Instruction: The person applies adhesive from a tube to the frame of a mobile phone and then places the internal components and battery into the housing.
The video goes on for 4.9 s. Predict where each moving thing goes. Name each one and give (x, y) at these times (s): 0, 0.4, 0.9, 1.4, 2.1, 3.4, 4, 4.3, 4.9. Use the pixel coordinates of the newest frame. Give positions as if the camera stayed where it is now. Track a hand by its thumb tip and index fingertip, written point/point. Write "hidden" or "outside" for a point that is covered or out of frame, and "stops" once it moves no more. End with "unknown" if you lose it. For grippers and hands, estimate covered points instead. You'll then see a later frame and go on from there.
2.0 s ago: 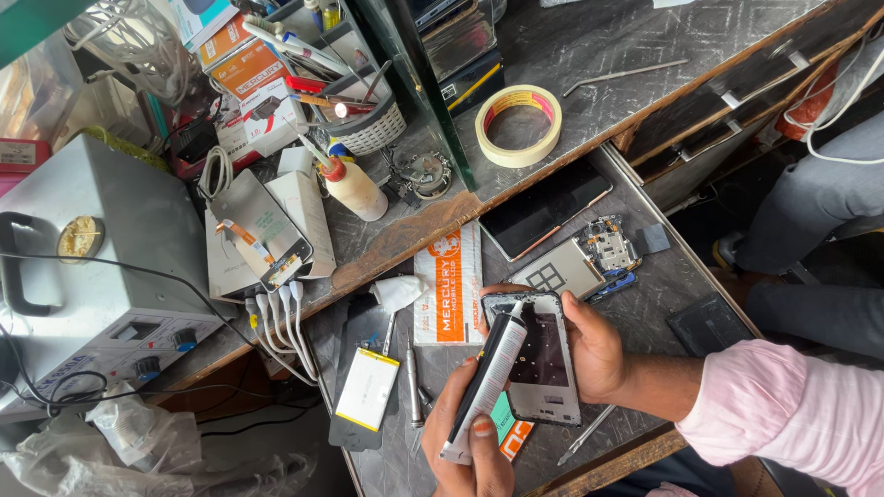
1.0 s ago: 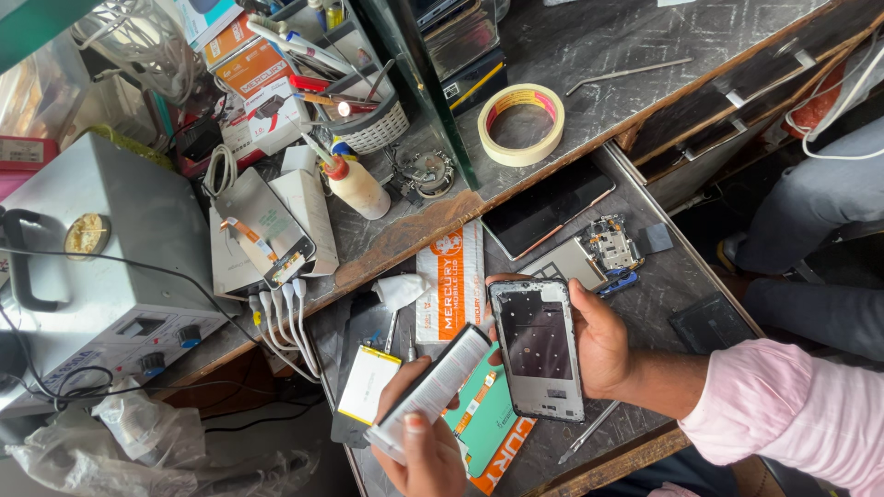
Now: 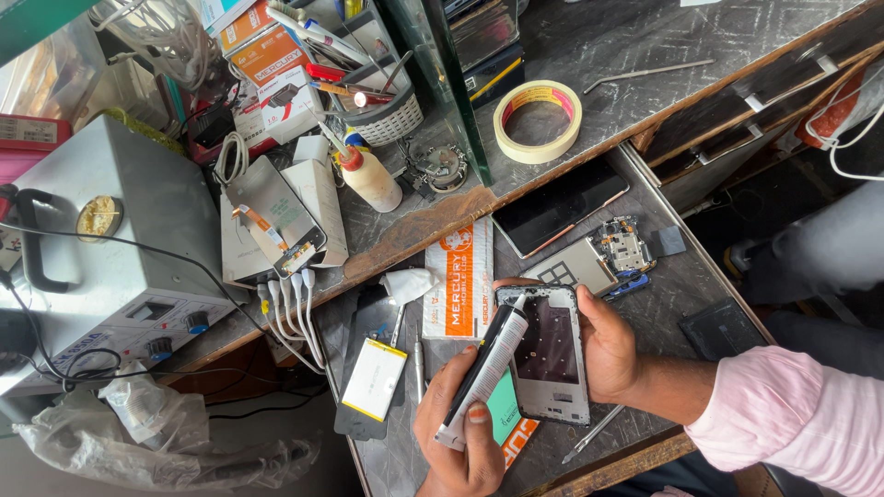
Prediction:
phone frame with black inner panel: (547, 355) (548, 355) (548, 352) (553, 370) (664, 246) (777, 233) (580, 360) (574, 354) (603, 315)
black adhesive tube: (482, 376) (480, 376) (475, 373) (450, 334) (594, 193) (699, 176) (511, 351) (505, 337) (411, 307)
left hand: (476, 397)/(466, 353) (475, 396)/(465, 353) (470, 396)/(460, 351) (464, 363)/(436, 320) (512, 366)/(509, 336) (497, 346)/(492, 333) (466, 344)/(475, 319) (509, 389)/(494, 324) (450, 363)/(445, 337)
right hand: (581, 282)/(502, 290) (585, 284)/(504, 290) (585, 281)/(503, 286) (618, 294)/(483, 316) (827, 184)/(626, 187) outside/(728, 182) (619, 313)/(504, 352) (631, 297)/(505, 339) (681, 271)/(536, 293)

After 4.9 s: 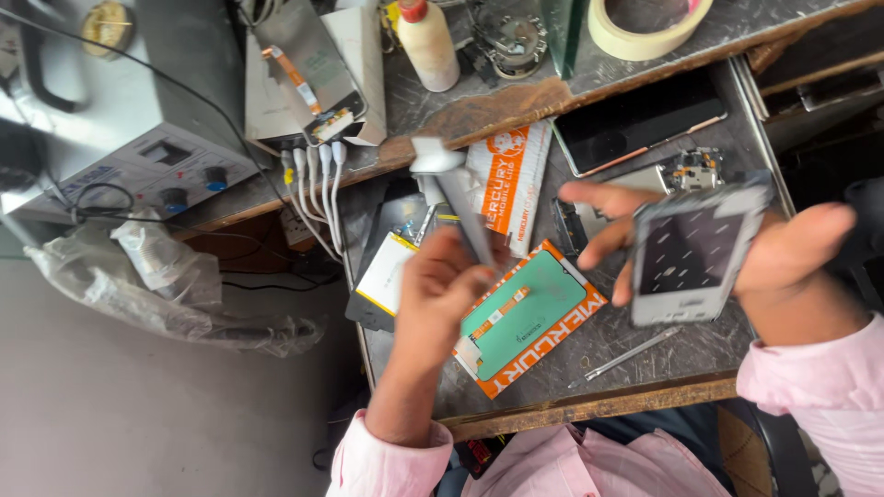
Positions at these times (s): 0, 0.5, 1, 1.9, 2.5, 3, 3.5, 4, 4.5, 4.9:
phone frame with black inner panel: (695, 253) (711, 253) (642, 283) (633, 323) (625, 339) stops
black adhesive tube: (460, 207) (481, 217) (559, 255) (546, 315) (540, 338) stops
small black tube cap: hidden hidden hidden (464, 258) (501, 274) (502, 275) (503, 275) (503, 277) (507, 284) (509, 287)
left hand: (493, 274)/(489, 247) (497, 279)/(482, 236) (509, 284)/(497, 260) (466, 262)/(462, 250) (494, 276)/(501, 263) (497, 279)/(501, 266) (497, 277)/(503, 264) (497, 279)/(506, 267) (499, 279)/(497, 263) (504, 283)/(495, 268)
right hand: (833, 214)/(611, 215) (873, 211)/(631, 204) (737, 250)/(567, 259) (701, 269)/(546, 312) (668, 299)/(545, 341) (672, 294)/(541, 316) (674, 292)/(542, 322) (674, 289)/(541, 326) (676, 280)/(543, 331) (674, 283)/(545, 335)

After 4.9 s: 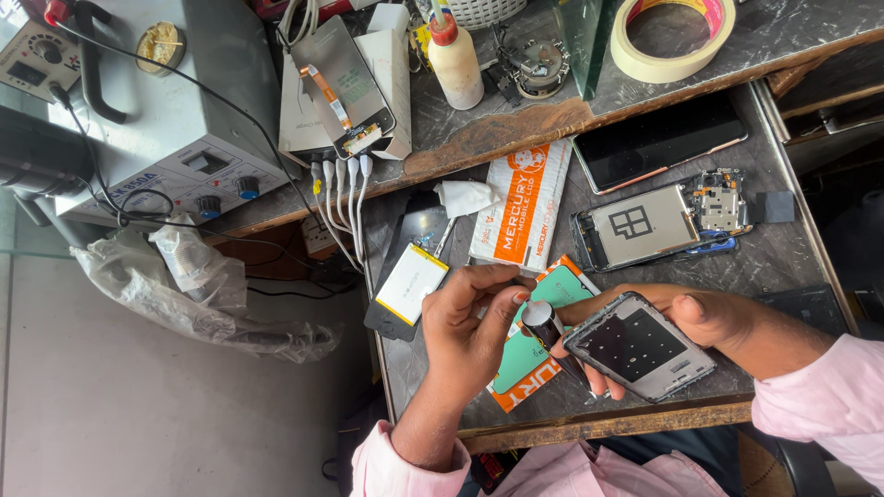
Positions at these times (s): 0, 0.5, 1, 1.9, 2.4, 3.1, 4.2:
phone frame with black inner panel: (639, 347) (644, 345) (644, 345) (691, 303) (672, 294) (669, 273) (700, 246)
black adhesive tube: (558, 347) (564, 346) (561, 341) (602, 280) (534, 239) (483, 221) (482, 216)
small black tube cap: (526, 297) (535, 294) (530, 296) (612, 192) (541, 153) (498, 165) (499, 166)
left hand: (521, 292)/(513, 277) (530, 298)/(538, 284) (540, 304)/(538, 287) (565, 325)/(572, 276) (513, 292)/(521, 277) (483, 257)/(477, 241) (655, 343)/(584, 263)
right hand: (692, 296)/(560, 345) (708, 289)/(562, 346) (705, 289)/(562, 344) (827, 225)/(624, 280) (802, 214)/(615, 210) (813, 193)/(619, 194) outside/(734, 161)

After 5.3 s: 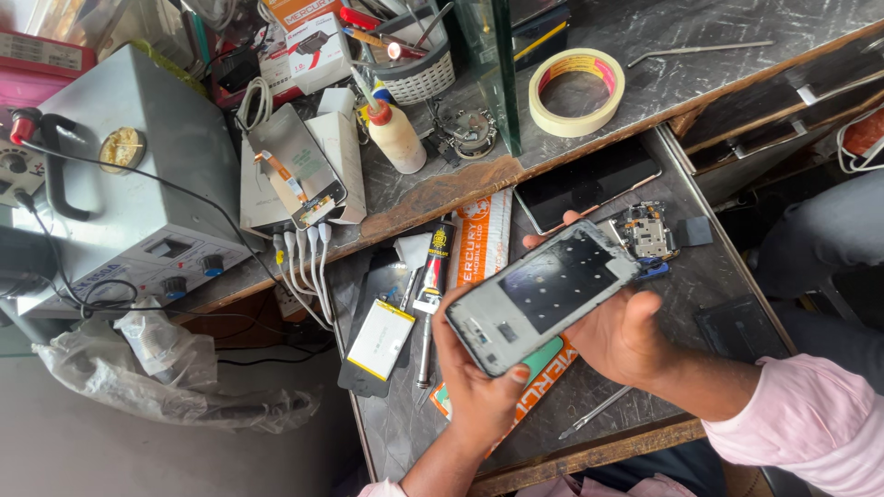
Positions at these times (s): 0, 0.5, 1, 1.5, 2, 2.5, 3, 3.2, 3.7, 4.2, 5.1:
phone frame with black inner panel: (543, 297) (492, 280) (530, 291) (558, 299) (561, 301) (552, 299) (552, 300) (551, 301) (538, 298) (554, 310) (552, 296)
left hand: (525, 367)/(470, 288) (435, 348)/(425, 278) (483, 356)/(453, 283) (514, 365)/(484, 292) (520, 375)/(483, 292) (526, 371)/(481, 292) (503, 372)/(474, 289) (496, 372)/(473, 290) (501, 369)/(465, 289) (515, 377)/(481, 292) (517, 382)/(472, 294)
right hand: (663, 296)/(574, 218) (544, 308)/(531, 288) (542, 336)/(538, 329) (554, 342)/(546, 336) (566, 339)/(546, 314) (559, 332)/(544, 327) (567, 338)/(550, 322) (560, 333)/(548, 319) (574, 319)/(557, 312) (578, 311)/(547, 298) (577, 323)/(562, 299)

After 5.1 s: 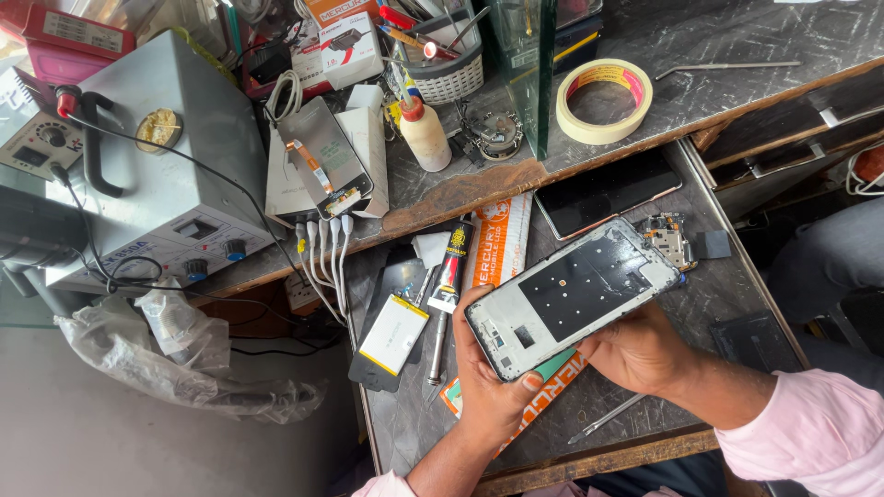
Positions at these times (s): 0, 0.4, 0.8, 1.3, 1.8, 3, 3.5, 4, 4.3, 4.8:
phone frame with black inner panel: (572, 297) (561, 305) (581, 308) (572, 293) (574, 295) (587, 298) (600, 296) (652, 252) (645, 243) (657, 244)
left hand: (537, 378)/(490, 290) (534, 376)/(491, 290) (553, 382)/(506, 293) (537, 374)/(490, 289) (535, 373)/(492, 289) (545, 380)/(505, 291) (554, 385)/(493, 278) (468, 317)/(476, 319) (477, 321)/(464, 297) (525, 399)/(508, 325)
right hand: (594, 326)/(580, 301) (586, 319)/(577, 308) (602, 304)/(582, 294) (596, 332)/(574, 303) (616, 331)/(573, 280) (630, 337)/(586, 260) (637, 336)/(594, 242) (697, 286)/(651, 213) (684, 277)/(642, 203) (699, 281)/(656, 211)

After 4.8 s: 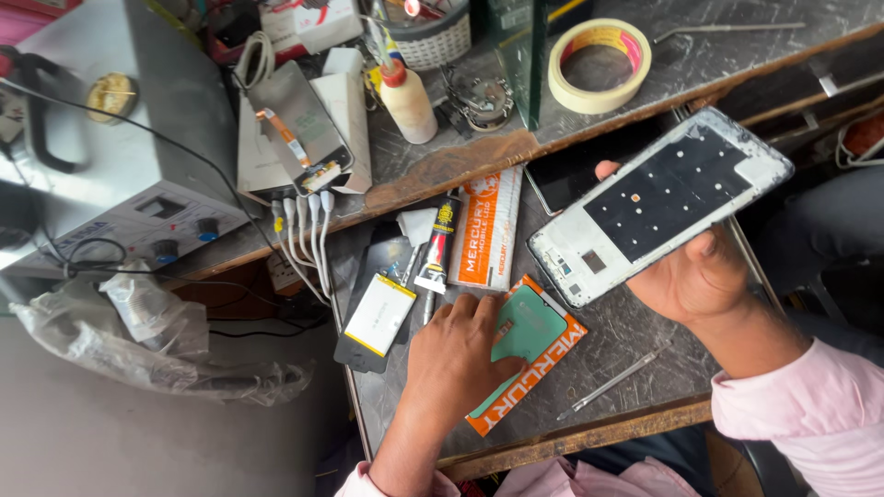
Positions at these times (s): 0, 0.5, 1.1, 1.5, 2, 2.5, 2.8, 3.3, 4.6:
phone frame with black inner panel: (660, 207) (685, 209) (692, 209) (689, 210) (691, 210) (695, 213) (692, 213) (655, 212) (668, 244)
left hand: (520, 369)/(502, 296) (551, 393)/(551, 332) (573, 416)/(580, 350) (580, 418)/(589, 338) (567, 393)/(546, 330) (563, 377)/(540, 320) (573, 408)/(583, 354) (460, 305)/(459, 273) (347, 305)/(360, 300)
right hand: (704, 244)/(659, 172) (730, 246)/(673, 168) (734, 248)/(674, 168) (734, 250)/(674, 167) (732, 253)/(670, 176) (736, 254)/(676, 176) (735, 254)/(671, 176) (720, 263)/(650, 176) (644, 202)/(626, 188)

